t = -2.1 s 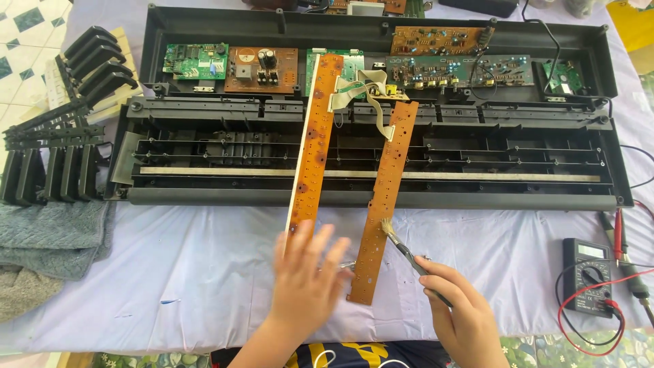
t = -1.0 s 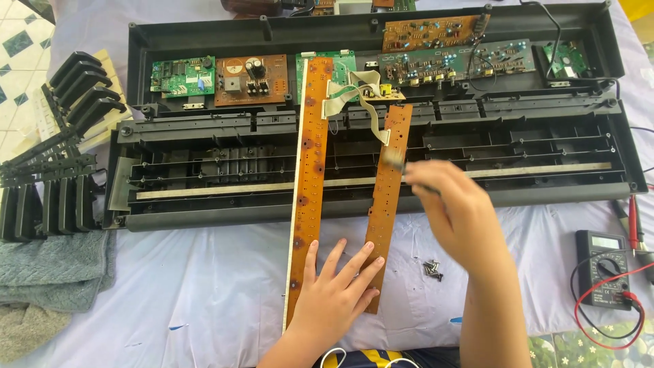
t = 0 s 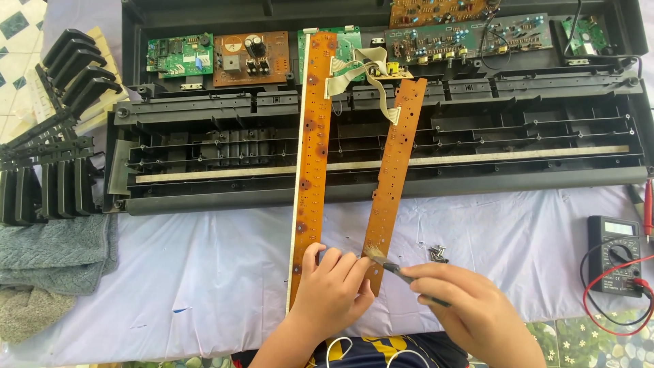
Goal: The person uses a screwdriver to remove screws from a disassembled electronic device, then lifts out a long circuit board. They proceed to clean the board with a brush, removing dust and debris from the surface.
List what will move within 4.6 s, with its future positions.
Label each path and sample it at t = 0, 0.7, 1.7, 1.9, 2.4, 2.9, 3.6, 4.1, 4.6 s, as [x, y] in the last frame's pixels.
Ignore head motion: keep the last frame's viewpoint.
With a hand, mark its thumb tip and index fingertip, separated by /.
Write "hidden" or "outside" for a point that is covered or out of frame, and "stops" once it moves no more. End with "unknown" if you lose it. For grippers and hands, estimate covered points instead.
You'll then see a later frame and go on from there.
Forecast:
small paintbrush with dark handle: [403, 274] [394, 302] [422, 269] [413, 292] [405, 260] [405, 227] [408, 243] [412, 215] [440, 155]
left hand: [362, 277]/[364, 267] [342, 269]/[368, 260] [347, 265]/[367, 258] [347, 270]/[366, 261] [348, 267]/[367, 263] [346, 266]/[366, 262] stops
right hand: [428, 296]/[415, 289] [413, 339]/[410, 331] [450, 297]/[440, 290] [433, 308]/[422, 297] [427, 274]/[416, 268] [427, 257]/[415, 248] [431, 266]/[415, 258] [426, 223]/[414, 220] [472, 167]/[463, 160]

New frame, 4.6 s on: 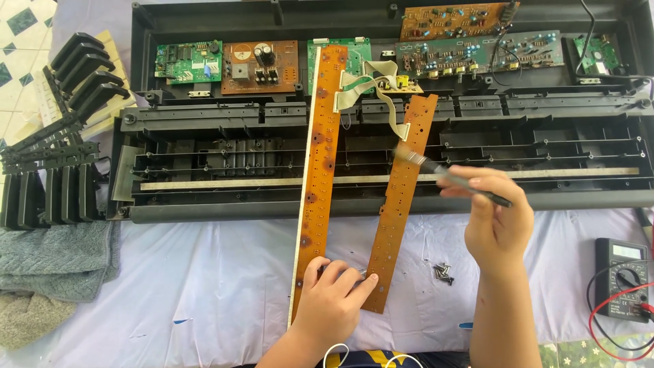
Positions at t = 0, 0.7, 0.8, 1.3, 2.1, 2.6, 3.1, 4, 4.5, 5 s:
small paintbrush with dark handle: [452, 178] [461, 193] [458, 202] [462, 113] [458, 140] [448, 112] [424, 158] [401, 255] [460, 107] [426, 157]
right hand: [484, 192]/[476, 185] [495, 201]/[477, 191] [499, 203]/[479, 190] [467, 117]/[452, 108] [482, 112]/[464, 124] [465, 113]/[445, 114] [451, 157]/[418, 157] [396, 251]/[395, 258] [477, 119]/[464, 104] [444, 183]/[436, 186]

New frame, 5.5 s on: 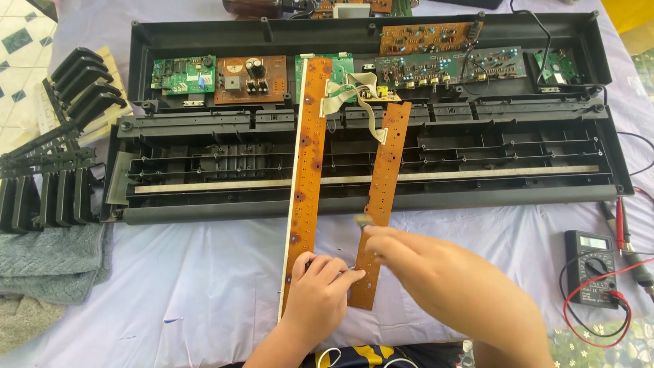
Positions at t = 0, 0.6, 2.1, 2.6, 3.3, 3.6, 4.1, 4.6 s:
small paintbrush with dark handle: [372, 230] [394, 318] [422, 151] [423, 173] [333, 221] [333, 200] [335, 200] [304, 208]
right hand: [402, 267]/[371, 243] [423, 360]/[405, 353] [450, 157]/[433, 153] [463, 184]/[446, 178] [370, 244]/[352, 241] [351, 237]/[338, 239] [362, 232]/[339, 226] [319, 190]/[304, 198]

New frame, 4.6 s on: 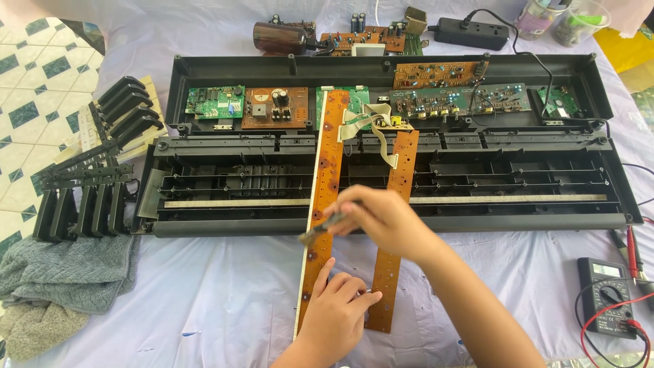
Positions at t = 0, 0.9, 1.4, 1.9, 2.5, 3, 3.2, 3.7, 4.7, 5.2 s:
small paintbrush with dark handle: [327, 223] [310, 216] [323, 124] [421, 185] [411, 306] [420, 300] [439, 254] [424, 167] [418, 335] [424, 304]
right hand: [341, 207]/[327, 214] [319, 201]/[316, 210] [321, 158]/[310, 162] [426, 223]/[418, 224] [436, 319]/[422, 315] [445, 292]/[428, 292] [478, 255]/[461, 254] [426, 196]/[415, 180] [448, 366]/[429, 350] [456, 312]/[442, 300]

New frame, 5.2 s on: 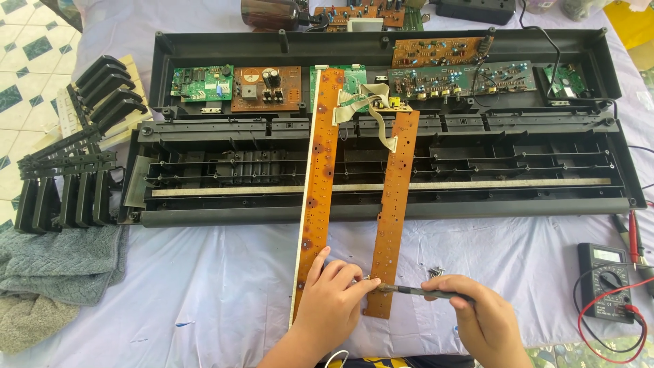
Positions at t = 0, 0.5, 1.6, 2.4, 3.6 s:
small paintbrush with dark handle: [423, 292] [406, 226] [418, 309] [411, 285] [423, 187]
left hand: [359, 284]/[377, 281] [353, 285]/[375, 284] [351, 286]/[376, 282] [354, 293]/[373, 297] [356, 294]/[379, 295]
right hand: [456, 300]/[441, 287] [413, 266]/[405, 257] [454, 312]/[432, 307] [436, 325]/[417, 307] [443, 179]/[423, 183]

